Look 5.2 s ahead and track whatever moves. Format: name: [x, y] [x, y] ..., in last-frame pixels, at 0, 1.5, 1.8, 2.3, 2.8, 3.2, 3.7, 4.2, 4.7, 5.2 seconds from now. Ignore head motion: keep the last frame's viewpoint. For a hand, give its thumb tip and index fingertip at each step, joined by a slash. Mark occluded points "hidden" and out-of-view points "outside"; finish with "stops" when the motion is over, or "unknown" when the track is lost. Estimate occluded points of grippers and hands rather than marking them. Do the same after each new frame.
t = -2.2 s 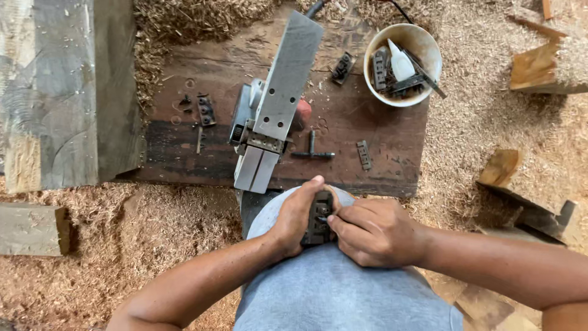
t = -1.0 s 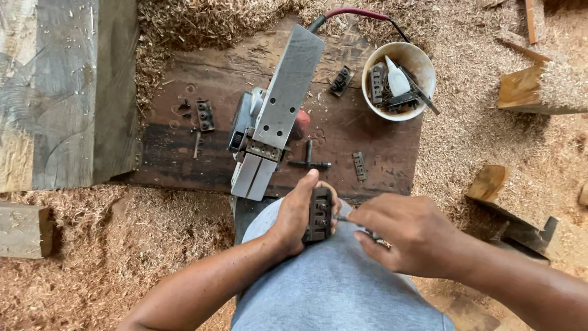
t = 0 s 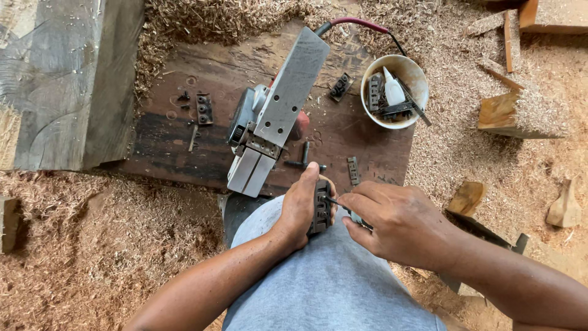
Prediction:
dark metal blade-setting gauge block: [320, 208] [306, 195] [307, 196] [311, 192] [317, 180] [318, 193] [320, 210] [323, 222] [304, 208] [311, 218]
stubby green and black screwdriver: [356, 217] [356, 224] [348, 224] [346, 221] [348, 216] [345, 224] [350, 244] [354, 240] [397, 212] [377, 216]
slotted metal blade holder plate: [322, 207] [315, 194] [316, 196] [321, 192] hidden hidden hidden hidden [340, 206] [349, 215]
left hand: [312, 163]/[331, 193] [295, 158]/[315, 180] [294, 158]/[316, 181] [302, 163]/[318, 182] [317, 179]/[322, 182] [325, 186]/[328, 189] [336, 220]/[331, 212] [343, 229]/[337, 208] [281, 164]/[311, 188] [286, 172]/[320, 198]
right hand: [347, 224]/[344, 201] [343, 231]/[342, 211] [337, 231]/[334, 211] [334, 225]/[334, 210] [333, 218]/[329, 211] [339, 230]/[330, 211] [336, 253]/[329, 229] [342, 246]/[331, 236] [385, 215]/[379, 199] [363, 224]/[365, 202]

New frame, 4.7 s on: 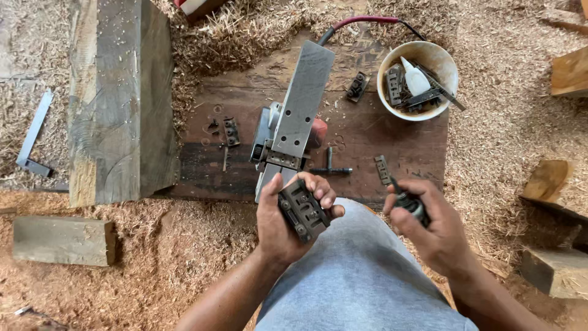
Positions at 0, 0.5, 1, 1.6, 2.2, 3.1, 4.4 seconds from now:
dark metal blade-setting gauge block: [302, 211] [306, 219] [310, 226] [322, 214] [282, 187] [268, 202] [327, 180]
stubby green and black screwdriver: [410, 204] [389, 210] [385, 210] [356, 221] [380, 189] [399, 162] [388, 156]
slotted metal blade holder plate: [308, 208] [311, 216] [314, 223] [328, 211] [383, 150] [400, 128] [400, 128]
slotted metal blade holder plate: [383, 170] [383, 170] [383, 170] [383, 170] hidden hidden [355, 175]
left hand: [275, 173]/[307, 191] [278, 179]/[314, 200] [284, 192]/[321, 209] [307, 172]/[342, 183] [262, 158]/[293, 159] [249, 175]/[277, 174] [345, 182]/[342, 173]
right hand: [395, 209]/[391, 192] [374, 219]/[376, 197] [373, 221]/[375, 199] [344, 244]/[349, 212] [373, 165]/[388, 151] [392, 176]/[398, 153] [366, 170]/[367, 155]

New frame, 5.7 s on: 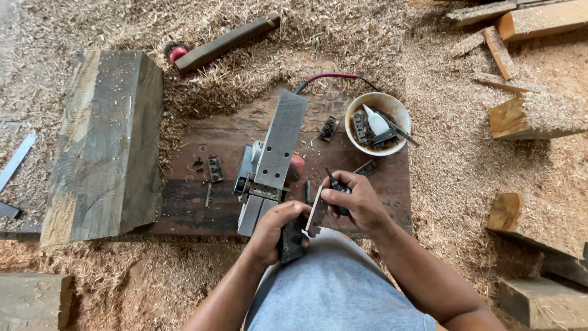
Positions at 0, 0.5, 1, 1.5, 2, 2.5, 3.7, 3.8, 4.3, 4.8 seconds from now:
dark metal blade-setting gauge block: [292, 241] [289, 244] [281, 229] [269, 238] [205, 237] [141, 233] [165, 206] [165, 205] [171, 203] [174, 201]
stubby green and black screwdriver: [338, 194] [342, 212] [321, 220] hidden hidden hidden [178, 193] [176, 191] [191, 190] [166, 204]
slotted metal blade holder plate: [316, 211] [303, 199] [297, 218] [268, 236] [202, 236] [144, 231] [169, 204] [170, 203] [175, 201] [178, 200]
left hand: [299, 205]/[311, 211] [304, 212]/[301, 212] [258, 197]/[296, 196] [241, 204]/[275, 208] [183, 214]/[206, 213] [122, 217]/[143, 213] [149, 179]/[172, 185] [148, 178]/[171, 184] [155, 175]/[177, 182] [158, 173]/[178, 179]
right hand: [324, 193]/[324, 189] [319, 235]/[328, 200] [308, 244]/[303, 215] [278, 257]/[268, 237] [208, 258]/[198, 232] [202, 181]/[215, 175] [167, 204]/[176, 203] [166, 204]/[172, 205] [179, 201]/[188, 202] [160, 225]/[157, 198]

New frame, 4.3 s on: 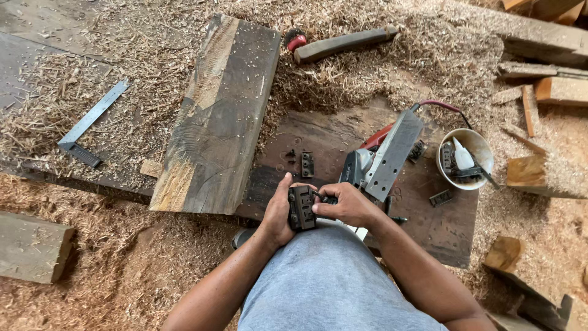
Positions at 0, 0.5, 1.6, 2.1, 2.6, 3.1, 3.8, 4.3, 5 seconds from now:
dark metal blade-setting gauge block: [300, 208] [301, 206] [312, 214] [315, 213] [316, 212] [260, 214] [264, 223] [291, 217] [298, 216]
stubby green and black screwdriver: [328, 200] [327, 213] [350, 220] [350, 216] [351, 216] [314, 159] [292, 172] [310, 210] [312, 210]
slotted metal blade holder plate: [306, 207] [306, 205] [319, 213] [321, 212] [322, 211] [264, 212] [268, 221] [296, 216] [302, 217]
left hand: [286, 175]/[311, 188] [286, 172]/[310, 185] [297, 176]/[322, 191] [300, 177]/[326, 193] [303, 177]/[327, 193] [243, 190]/[265, 197] [247, 196]/[268, 203] [276, 187]/[298, 198] [286, 185]/[303, 197]
right hand: [315, 208]/[319, 210] [316, 233]/[316, 205] [330, 235]/[332, 208] [335, 235]/[334, 208] [336, 233]/[338, 208] [311, 164]/[313, 161] [288, 179]/[289, 173] [302, 215]/[294, 207] [309, 215]/[308, 207]

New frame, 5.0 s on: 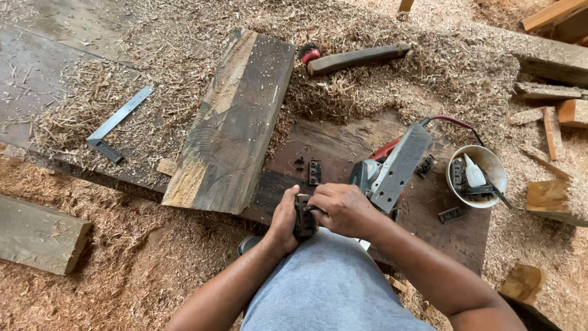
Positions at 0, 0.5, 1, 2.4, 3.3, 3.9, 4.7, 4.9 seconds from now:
dark metal blade-setting gauge block: [303, 217] [303, 215] [305, 214] [289, 201] [274, 204] [285, 202] [293, 206] [296, 206]
slotted metal blade holder plate: [307, 218] [306, 216] [309, 215] [292, 199] [277, 203] [289, 200] [296, 203] [298, 203]
left hand: [294, 186]/[309, 199] [295, 185]/[310, 196] [300, 182]/[312, 194] [277, 173]/[292, 184] [258, 180]/[279, 189] [271, 174]/[291, 185] [283, 177]/[299, 188] [286, 176]/[302, 187]
right hand: [314, 214]/[314, 206] [313, 211]/[317, 205] [313, 207]/[321, 205] [305, 174]/[312, 184] [305, 177]/[308, 175] [297, 210]/[297, 203] [303, 214]/[303, 201] [302, 209]/[307, 204]

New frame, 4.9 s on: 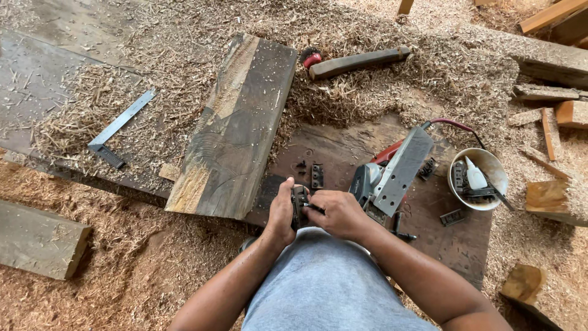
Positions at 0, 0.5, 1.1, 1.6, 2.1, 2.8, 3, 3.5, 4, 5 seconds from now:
dark metal blade-setting gauge block: [299, 208] [302, 206] [303, 205] [304, 206] [304, 208] [305, 209] [306, 213] [319, 229] [328, 238] [331, 244]
stubby green and black screwdriver: [315, 209] [317, 208] [321, 209] [319, 210] [319, 211] [321, 200] [347, 206] [362, 234] [371, 244] [376, 248]
slotted metal blade holder plate: [301, 205] [305, 203] [306, 203] [307, 204] [307, 206] [309, 210] [310, 213] [325, 228] [333, 237] [337, 242]
left hand: [288, 178]/[305, 190] [292, 178]/[307, 189] [295, 178]/[310, 189] [297, 178]/[311, 189] [296, 178]/[310, 190] [299, 179]/[312, 191] [295, 179]/[316, 196] [324, 204]/[334, 207] [335, 214]/[344, 217] [310, 195]/[345, 222]
right hand: [305, 211]/[310, 206] [311, 211]/[312, 204] [317, 215]/[317, 205] [313, 214]/[318, 205] [313, 213]/[319, 208] [315, 203]/[322, 199] [323, 220]/[332, 198] [335, 255]/[343, 222] [343, 261]/[355, 230] [348, 273]/[366, 226]

